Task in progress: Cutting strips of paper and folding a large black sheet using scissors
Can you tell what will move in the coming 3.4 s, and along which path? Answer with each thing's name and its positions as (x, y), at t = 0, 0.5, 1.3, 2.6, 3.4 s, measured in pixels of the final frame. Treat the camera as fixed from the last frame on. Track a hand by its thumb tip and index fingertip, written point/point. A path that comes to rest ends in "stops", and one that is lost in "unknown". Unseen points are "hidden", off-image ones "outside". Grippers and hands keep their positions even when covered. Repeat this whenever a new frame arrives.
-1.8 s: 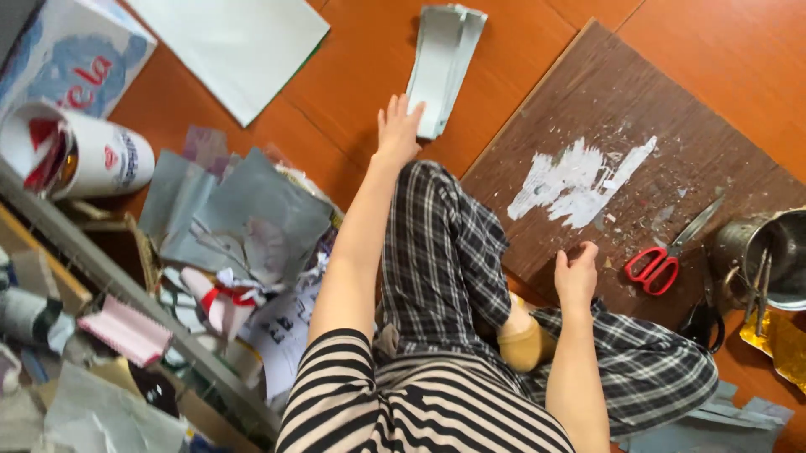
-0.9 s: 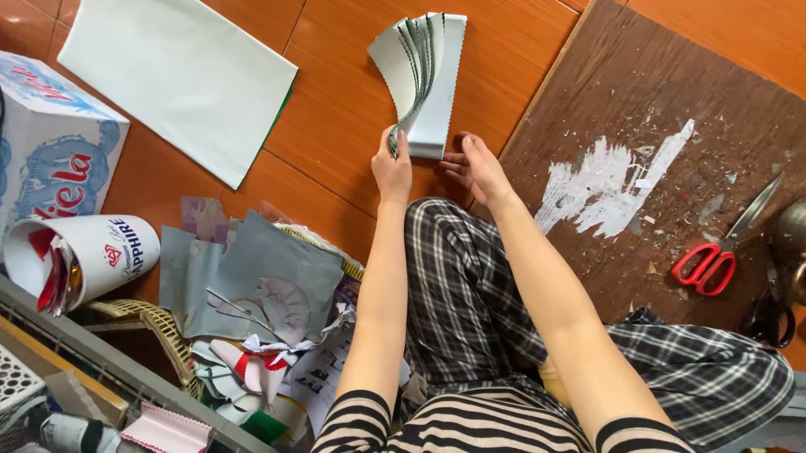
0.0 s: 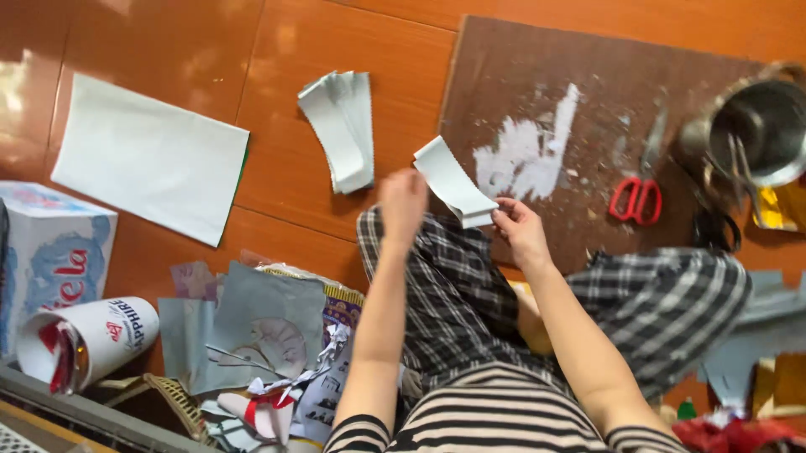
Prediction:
long pale blue serrated paper strip: (453, 182) (475, 191) (514, 213) (556, 287) (556, 287)
left hand: (426, 178)/(421, 176) (472, 209)/(459, 201) (539, 223)/(528, 169) (484, 189)/(469, 179) (494, 166)/(492, 160)
right hand: (493, 214)/(495, 199) (498, 219)/(501, 207) (524, 249)/(539, 217) outside outside

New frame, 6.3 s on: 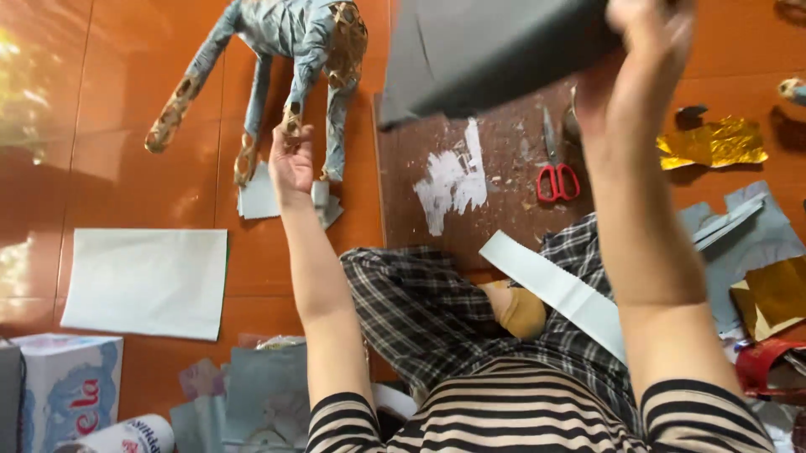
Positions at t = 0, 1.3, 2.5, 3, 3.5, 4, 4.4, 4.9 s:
paper-covered woven animal figure: (292, 31) hidden hidden hidden hidden (276, 56) stops
folded stack of black paper sheets: hidden (470, 181) (468, 188) (468, 189) (465, 185) (457, 177) (407, 165) (389, 167)
large black paper sheet: hidden hidden hidden hidden hidden (476, 169) (497, 147) (437, 137)
left hand: (270, 126)/(292, 129) (441, 208)/(437, 202) (442, 211)/(437, 206) (442, 212)/(438, 207) (445, 212)/(433, 209) (437, 216)/(425, 200) (378, 214)/(361, 193) (374, 238)/(371, 207)

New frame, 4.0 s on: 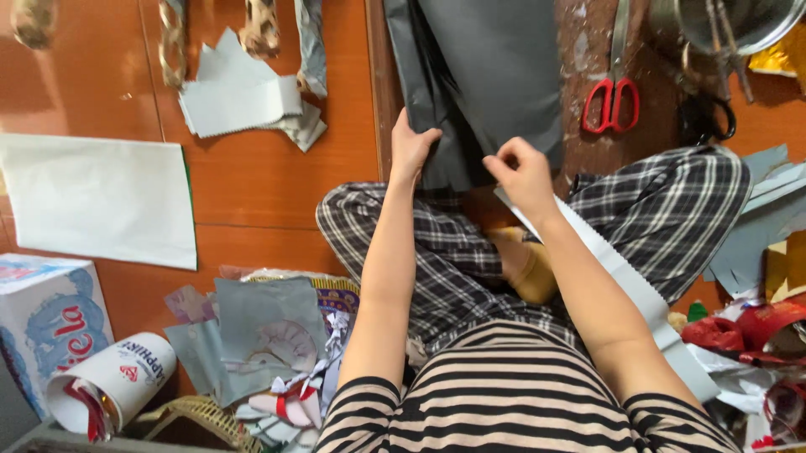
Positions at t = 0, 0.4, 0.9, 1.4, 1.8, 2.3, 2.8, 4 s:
folded stack of black paper sheets: (472, 82) (404, 63) (371, 68) (363, 65) (393, 60) (402, 33) (390, 31) (474, 114)
large black paper sheet: (504, 82) (535, 43) (450, 17) (455, 18) outside outside outside (358, 80)
left hand: (441, 133)/(427, 110) (367, 128)/(344, 97) (363, 158)/(358, 118) (378, 146)/(370, 128) (381, 145)/(365, 122) (397, 159)/(357, 116) (363, 155)/(349, 123) (334, 173)/(309, 144)
right hand: (489, 161)/(501, 163) (612, 115)/(628, 111) (452, 124)/(459, 89) (472, 105)/(457, 88) (493, 100)/(496, 73) outside outside outside

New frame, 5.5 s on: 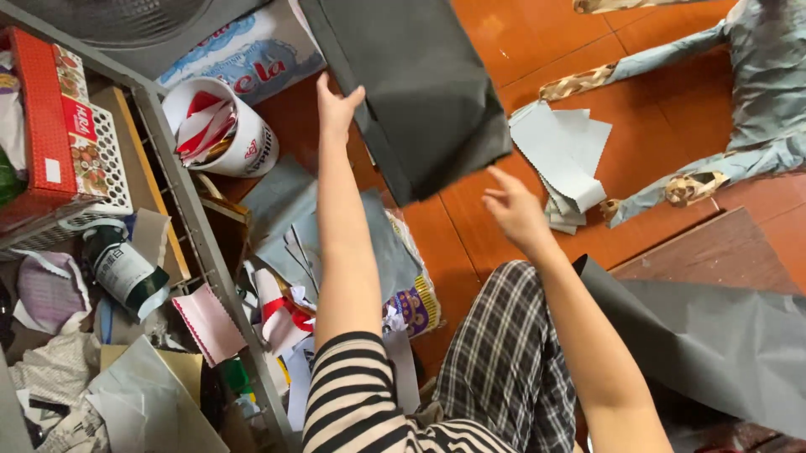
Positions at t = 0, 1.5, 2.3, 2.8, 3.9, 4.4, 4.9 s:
folded stack of black paper sheets: (409, 88) (482, 117) stops
large black paper sheet: (705, 346) (795, 424) outside outside outside outside outside
left hand: (361, 89)/(327, 71) (600, 285)/(600, 244) (629, 265)/(623, 275) (664, 208)/(672, 193) (642, 225)/(627, 228) (760, 135)/(740, 113) (712, 209)/(772, 163)
right hand: (488, 203)/(491, 169) (625, 439)/(626, 423) outside outside outside outside outside

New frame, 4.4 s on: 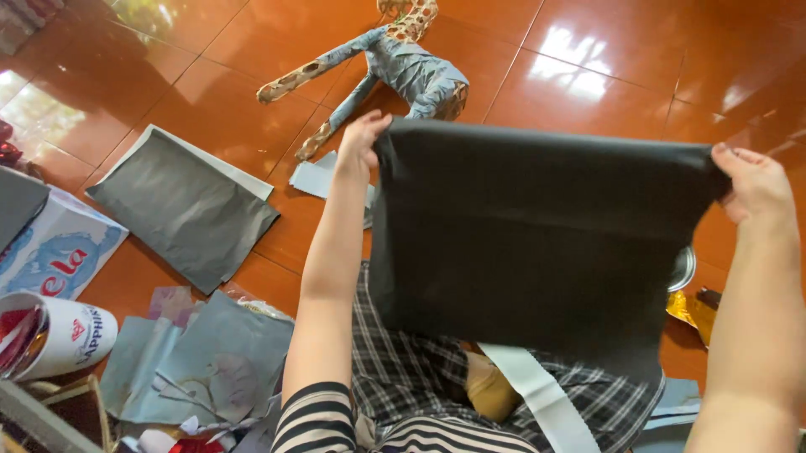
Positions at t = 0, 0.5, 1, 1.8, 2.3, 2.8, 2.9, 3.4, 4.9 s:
large black paper sheet: (535, 239) (565, 174) (504, 252) (482, 252) (497, 260) (495, 265) (494, 264) (491, 261) (489, 257)
left hand: (388, 117)/(381, 112) (382, 171)/(378, 131) (389, 243)/(384, 256) (359, 255)/(353, 253) (373, 260)/(373, 261) (373, 268)/(371, 271) (372, 268)/(369, 272) (380, 268)/(378, 252) (431, 245)/(431, 223)
right hand: (722, 146)/(720, 151) (719, 253)/(722, 248) (590, 336)/(592, 343) (555, 344)/(553, 348) (563, 356)/(571, 354) (570, 356)/(577, 358) (570, 353)/(580, 351) (569, 346)/(574, 327) (563, 300)/(573, 283)

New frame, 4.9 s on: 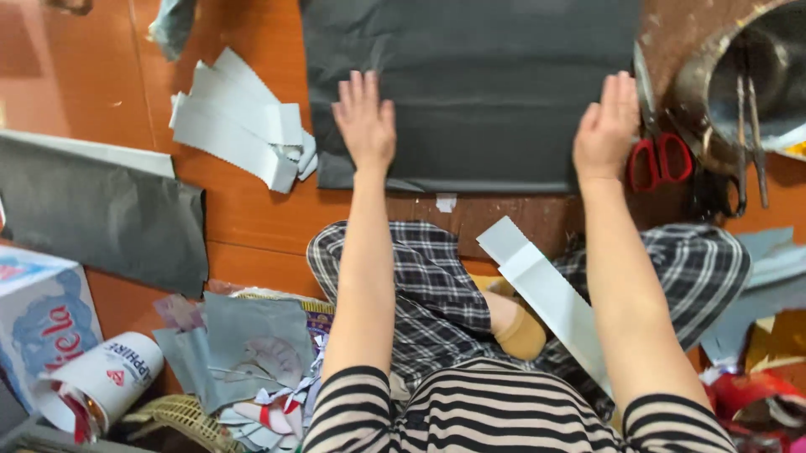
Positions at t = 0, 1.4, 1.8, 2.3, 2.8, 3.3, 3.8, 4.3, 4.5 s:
large black paper sheet: (472, 88) (481, 86) (476, 64) (485, 146) (480, 150) (479, 153) (474, 154) (467, 151) (461, 155)
left hand: (391, 103)/(376, 73) (322, 61)/(326, 72) (305, 46)/(306, 61) (332, 188)/(333, 191) (324, 195)/(325, 199) (323, 192)/(325, 199) (327, 195)/(320, 200) (346, 185)/(340, 170) (440, 203)/(447, 174)
right hand: (594, 107)/(607, 75) (641, 68)/(640, 71) (663, 38)/(661, 45) (628, 184)/(633, 192) (626, 188)/(663, 158) (615, 178)/(639, 151) (612, 172)/(623, 148) (605, 172)/(615, 148) (603, 169)/(612, 144)

